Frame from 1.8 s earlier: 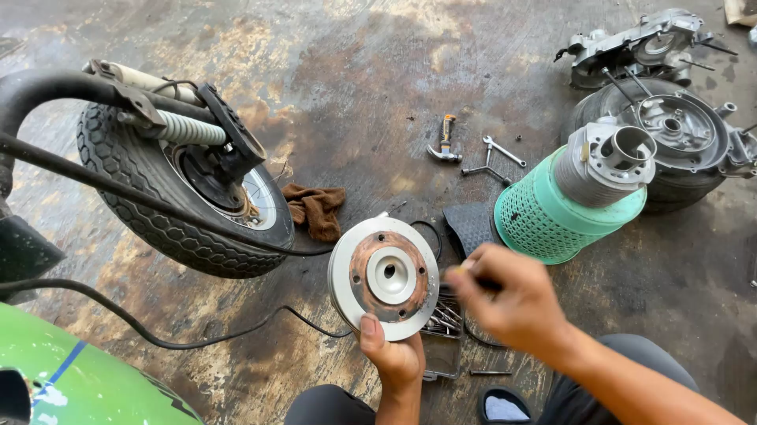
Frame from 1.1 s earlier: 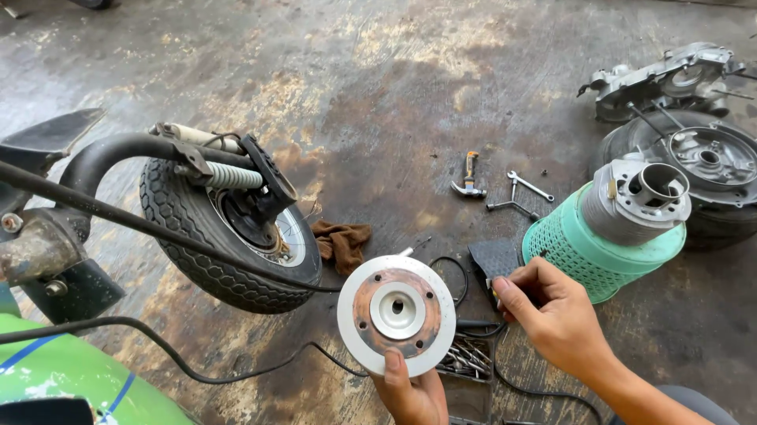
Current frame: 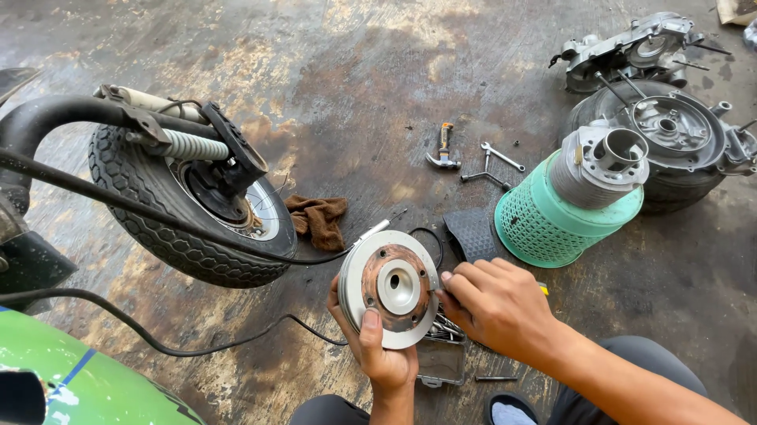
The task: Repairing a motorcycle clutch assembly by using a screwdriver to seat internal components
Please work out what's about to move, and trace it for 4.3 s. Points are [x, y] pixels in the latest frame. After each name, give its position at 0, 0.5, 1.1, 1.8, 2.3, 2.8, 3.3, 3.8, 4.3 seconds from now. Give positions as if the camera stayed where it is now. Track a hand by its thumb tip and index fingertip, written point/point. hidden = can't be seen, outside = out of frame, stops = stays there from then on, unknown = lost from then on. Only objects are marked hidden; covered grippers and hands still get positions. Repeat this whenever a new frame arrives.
yellow-handled blade tool: [492, 289] [495, 291] [495, 292] [491, 304] [489, 295] [489, 302] [489, 304] [485, 312] [483, 316]
right hand: [443, 291]/[451, 282] [445, 285]/[451, 279] [445, 294]/[454, 292] [439, 305]/[447, 302] [441, 293]/[453, 297] [441, 294]/[449, 294] [437, 296]/[448, 297] [437, 304]/[447, 308] [434, 310]/[441, 308]

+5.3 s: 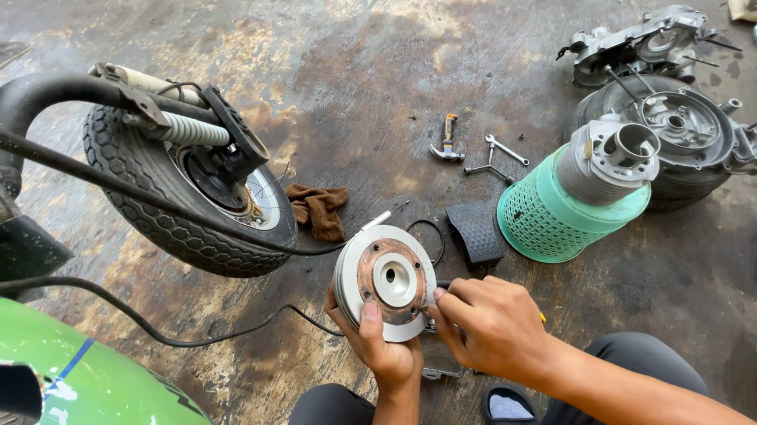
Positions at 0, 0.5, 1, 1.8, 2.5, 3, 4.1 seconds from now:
right hand: [436, 305]/[444, 306] [433, 297]/[450, 306] [431, 288]/[449, 298] [435, 291]/[450, 300] [435, 296]/[450, 304] [433, 306]/[440, 302] [436, 293]/[451, 300]

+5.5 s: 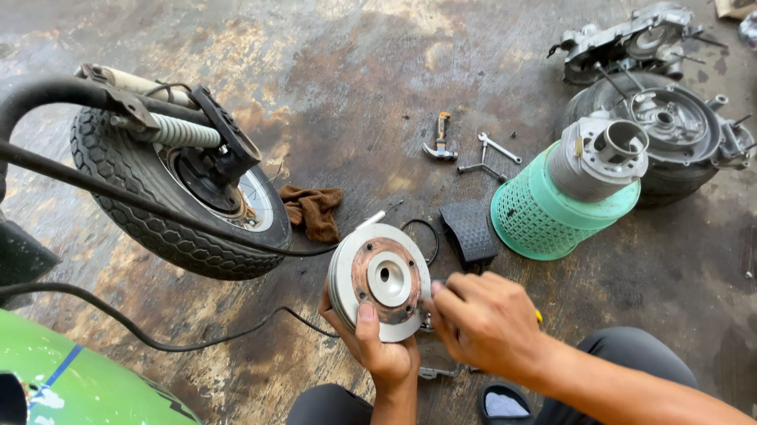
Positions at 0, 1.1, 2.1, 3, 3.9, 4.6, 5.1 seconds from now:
yellow-handled blade tool: [483, 309] [485, 305] [488, 303] [488, 298] [486, 306] [487, 308] [491, 287]
left hand: [366, 314]/[340, 272] [363, 311]/[340, 272] [367, 309]/[344, 268] [368, 305]/[348, 266] [371, 303]/[355, 266] [370, 302]/[354, 265] [368, 298]/[359, 264]
right hand: [430, 299]/[440, 298] [434, 295]/[443, 294] [436, 291]/[447, 291] [438, 284]/[455, 296] [433, 297]/[446, 301] [435, 300]/[445, 302] [440, 277]/[456, 286]

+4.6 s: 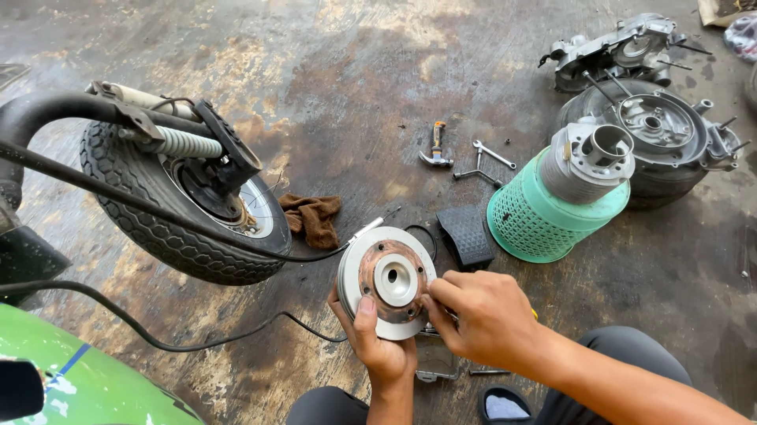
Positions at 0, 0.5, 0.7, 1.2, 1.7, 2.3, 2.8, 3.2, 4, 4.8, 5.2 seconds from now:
yellow-handled blade tool: [479, 307] [481, 287] [483, 295] [481, 244] [494, 284] [458, 283] [457, 283] [459, 272] [477, 289] [487, 281] [482, 293]
left hand: [366, 306]/[350, 270] [364, 302]/[355, 269] [364, 302]/[357, 269] [351, 314]/[358, 271] [336, 332]/[355, 284] [350, 318]/[361, 269] [370, 304]/[365, 260] [349, 296]/[366, 261] [355, 297]/[364, 262] [351, 298]/[372, 268] [350, 298]/[369, 263]
right hand: [428, 301]/[438, 302] [432, 279]/[449, 286] [433, 290]/[450, 297] [485, 229]/[483, 236] [483, 243]/[476, 247] [430, 263]/[426, 259] [433, 269]/[426, 246] [447, 244]/[428, 230] [438, 285]/[452, 285] [439, 285]/[453, 287] [434, 291]/[451, 296]

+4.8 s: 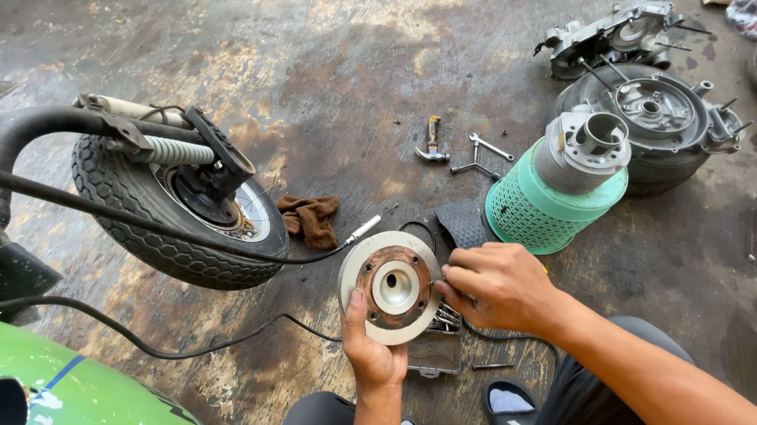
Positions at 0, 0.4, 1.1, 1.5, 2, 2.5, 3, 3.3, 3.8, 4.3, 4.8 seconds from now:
yellow-handled blade tool: [490, 275] [485, 287] [488, 284] [488, 274] [490, 278] [485, 287] [485, 285] [485, 282] [487, 280] [479, 286] [483, 281]
left hand: [355, 296]/[375, 265] [353, 296]/[371, 260] [355, 293]/[372, 259] [353, 293]/[373, 260] [354, 292]/[369, 260] [353, 292]/[371, 257] [357, 292]/[361, 260] [355, 289]/[369, 255] [357, 293]/[365, 258] [361, 297]/[350, 265] [379, 300]/[357, 270]
right hand: [441, 281]/[455, 282] [437, 287]/[454, 291] [435, 292]/[454, 296] [440, 278]/[451, 278] [439, 283]/[455, 288] [433, 292]/[455, 300] [439, 292]/[451, 293] [437, 293]/[448, 291] [437, 280]/[456, 287] [429, 279]/[447, 286] [433, 270]/[452, 277]

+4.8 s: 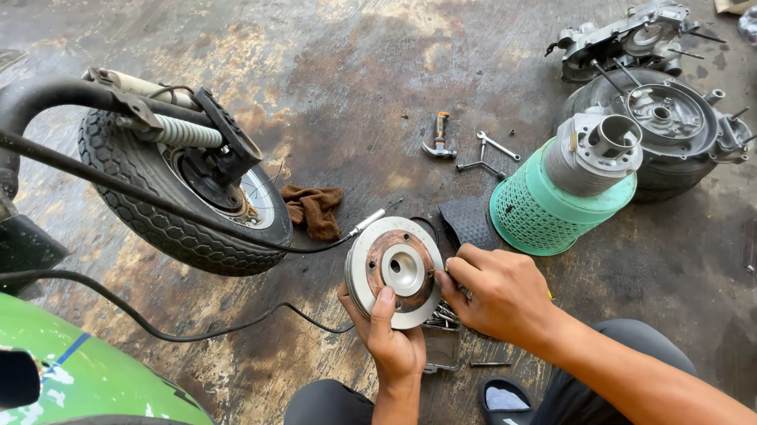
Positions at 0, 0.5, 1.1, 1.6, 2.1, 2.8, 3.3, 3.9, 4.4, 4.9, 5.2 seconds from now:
round finned metal cylinder head with copper ring: [396, 272] [394, 276] [390, 278] [388, 275] [388, 275] [382, 280] [332, 349] [322, 388] [327, 363] [356, 311] [377, 293]
yellow-handled blade tool: [492, 284] [489, 292] [481, 307] [482, 295] [481, 288] [456, 296] [383, 304] [374, 322] [394, 291] [438, 252] [460, 250]
left hand: [385, 298]/[363, 266] [371, 299]/[361, 266] [369, 302]/[362, 259] [368, 301]/[359, 265] [368, 299]/[359, 257] [353, 306]/[358, 258] [302, 389]/[293, 334] outside/[286, 367] [292, 411]/[286, 343] [320, 345]/[323, 291] [352, 321]/[337, 273]
right hand: [442, 271]/[461, 279] [439, 279]/[456, 287] [430, 300]/[450, 309] [433, 286]/[450, 293] [432, 279]/[448, 287] [428, 291]/[441, 298] [362, 321]/[375, 309] [357, 345]/[366, 328] [381, 311]/[389, 297] [422, 266]/[431, 252] [441, 262]/[449, 249]

